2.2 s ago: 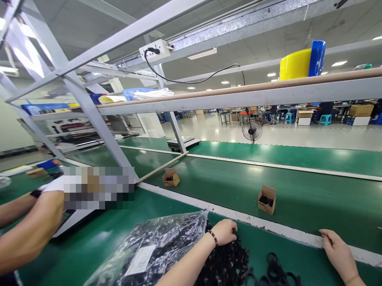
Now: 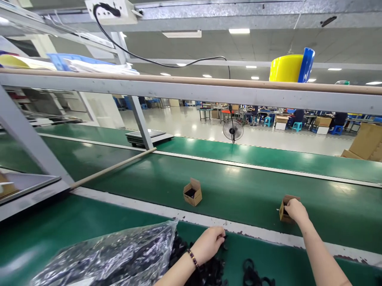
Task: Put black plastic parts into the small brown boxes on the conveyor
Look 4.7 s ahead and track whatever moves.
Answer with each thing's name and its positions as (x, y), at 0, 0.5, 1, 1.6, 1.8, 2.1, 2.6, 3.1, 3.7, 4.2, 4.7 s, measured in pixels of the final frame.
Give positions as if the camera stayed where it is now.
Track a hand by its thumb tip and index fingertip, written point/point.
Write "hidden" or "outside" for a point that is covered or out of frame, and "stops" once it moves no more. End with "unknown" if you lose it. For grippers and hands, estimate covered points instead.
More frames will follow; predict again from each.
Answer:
small black plastic clip: (225, 234) (247, 221) (263, 202) hidden hidden hidden hidden hidden hidden hidden hidden
black plastic ring: (286, 210) (272, 205) hidden hidden hidden hidden hidden hidden hidden hidden hidden
small black plastic clip: hidden hidden hidden hidden hidden hidden (234, 244) (242, 252) (247, 253) stops
black plastic ring: hidden hidden hidden (248, 270) (248, 270) (248, 270) (250, 268) (270, 253) (332, 213) (315, 212) (300, 210)
left hand: (221, 239)/(222, 242) (245, 221)/(246, 224) (262, 196)/(263, 199) (222, 259)/(226, 254) (221, 254)/(224, 257) (222, 268)/(224, 272) (230, 247)/(232, 250) (239, 252)/(241, 256) (240, 255)/(243, 258) stops
right hand: (286, 205)/(288, 211) (273, 206)/(272, 207) (297, 229)/(296, 232) (297, 231)/(296, 234) (297, 231)/(296, 234) (296, 231)/(294, 234) (265, 271)/(255, 275) (276, 261)/(269, 258) (330, 216)/(327, 216) (318, 210)/(312, 210) (304, 210)/(300, 210)

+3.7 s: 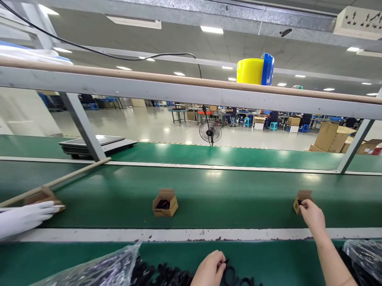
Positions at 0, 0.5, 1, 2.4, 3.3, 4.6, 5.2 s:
small black plastic clip: (226, 263) (225, 264) (225, 264) (244, 204) hidden hidden hidden
black plastic ring: (301, 204) (289, 205) (277, 206) hidden hidden hidden hidden
black plastic ring: hidden hidden hidden hidden (244, 256) (303, 204) (282, 206)
left hand: (218, 267)/(221, 270) (218, 268)/(221, 271) (218, 270)/(222, 272) (244, 204)/(245, 205) outside (207, 258)/(210, 261) (208, 259)/(211, 262)
right hand: (300, 207)/(298, 207) (291, 204)/(287, 204) (280, 205)/(276, 206) (275, 228)/(271, 223) (250, 261)/(245, 264) (307, 210)/(303, 203) (288, 214)/(279, 206)

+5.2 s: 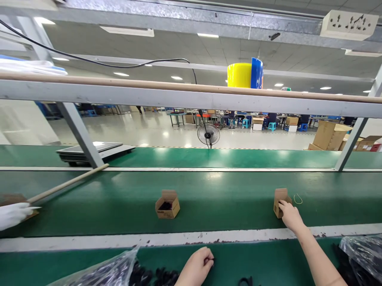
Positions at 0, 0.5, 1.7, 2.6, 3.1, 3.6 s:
small black plastic clip: (211, 261) (218, 248) hidden hidden hidden hidden
black plastic ring: (281, 206) (268, 210) hidden hidden hidden hidden
black plastic ring: hidden hidden hidden hidden (256, 254) (250, 240)
left hand: (207, 262)/(210, 265) (216, 250)/(219, 255) (195, 285)/outside outside (205, 279)/(212, 277) (208, 266)/(212, 271)
right hand: (287, 213)/(277, 206) (275, 220)/(266, 209) (283, 229)/(280, 224) (261, 244)/(256, 239) (262, 247)/(254, 254) (255, 252)/(247, 251)

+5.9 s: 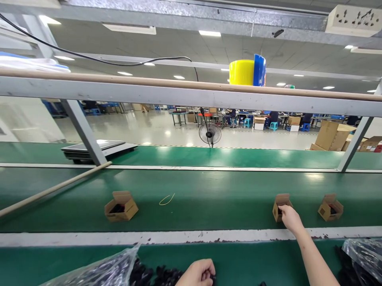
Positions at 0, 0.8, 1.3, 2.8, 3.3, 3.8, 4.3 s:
small black plastic clip: hidden (223, 252) (252, 209) hidden hidden hidden hidden
small black plastic clip: hidden hidden hidden (210, 262) (212, 269) (211, 252) (204, 244)
black plastic ring: hidden hidden hidden (265, 249) (249, 214) (229, 213) (213, 220)
right hand: (283, 210)/(277, 209) (280, 224)/(273, 214) (279, 226)/(274, 222) (271, 251)/(267, 253) (252, 216)/(252, 221) (228, 208)/(231, 211) (217, 219)/(214, 221)

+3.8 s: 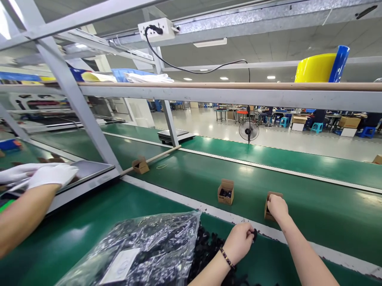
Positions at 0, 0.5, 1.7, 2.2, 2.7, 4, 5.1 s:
small black plastic clip: (255, 234) (249, 225) hidden hidden hidden hidden hidden
black plastic ring: (269, 206) (254, 207) hidden hidden hidden hidden hidden
small black plastic clip: hidden hidden hidden hidden hidden (250, 239) (268, 211)
black plastic ring: hidden hidden hidden hidden hidden (310, 224) (276, 207)
left hand: (250, 236)/(254, 237) (244, 226)/(248, 225) (229, 205)/(231, 198) (227, 237)/(227, 238) (224, 245)/(227, 247) (244, 252)/(250, 257) (265, 212)/(268, 215)
right hand: (268, 201)/(270, 204) (257, 207)/(255, 208) (300, 247)/(297, 245) (301, 247)/(298, 246) (294, 272)/(292, 275) (306, 230)/(303, 230) (292, 228)/(285, 213)

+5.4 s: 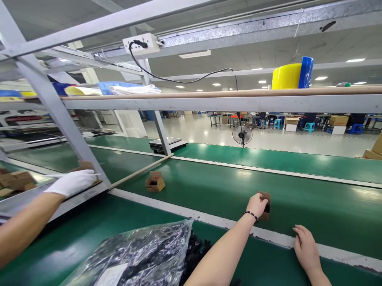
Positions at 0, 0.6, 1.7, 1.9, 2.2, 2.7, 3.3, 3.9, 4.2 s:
small black plastic clip: hidden hidden (246, 250) (249, 252) (249, 252) (249, 253) (267, 238) (270, 213) (271, 205)
black plastic ring: hidden hidden outside (307, 276) (304, 274) (309, 216) (291, 211) hidden hidden
left hand: (264, 201)/(265, 200) (239, 250)/(240, 256) (240, 248)/(243, 252) (242, 249)/(244, 252) (243, 249)/(245, 253) (242, 250)/(244, 254) (262, 236)/(263, 240) (266, 213)/(267, 216) (269, 199)/(269, 200)
right hand: (297, 237)/(293, 230) (299, 238)/(294, 234) outside (319, 276)/(307, 269) (313, 278)/(304, 271) (316, 218)/(307, 216) (295, 225)/(288, 209) (292, 229)/(286, 214) (301, 234)/(297, 224)

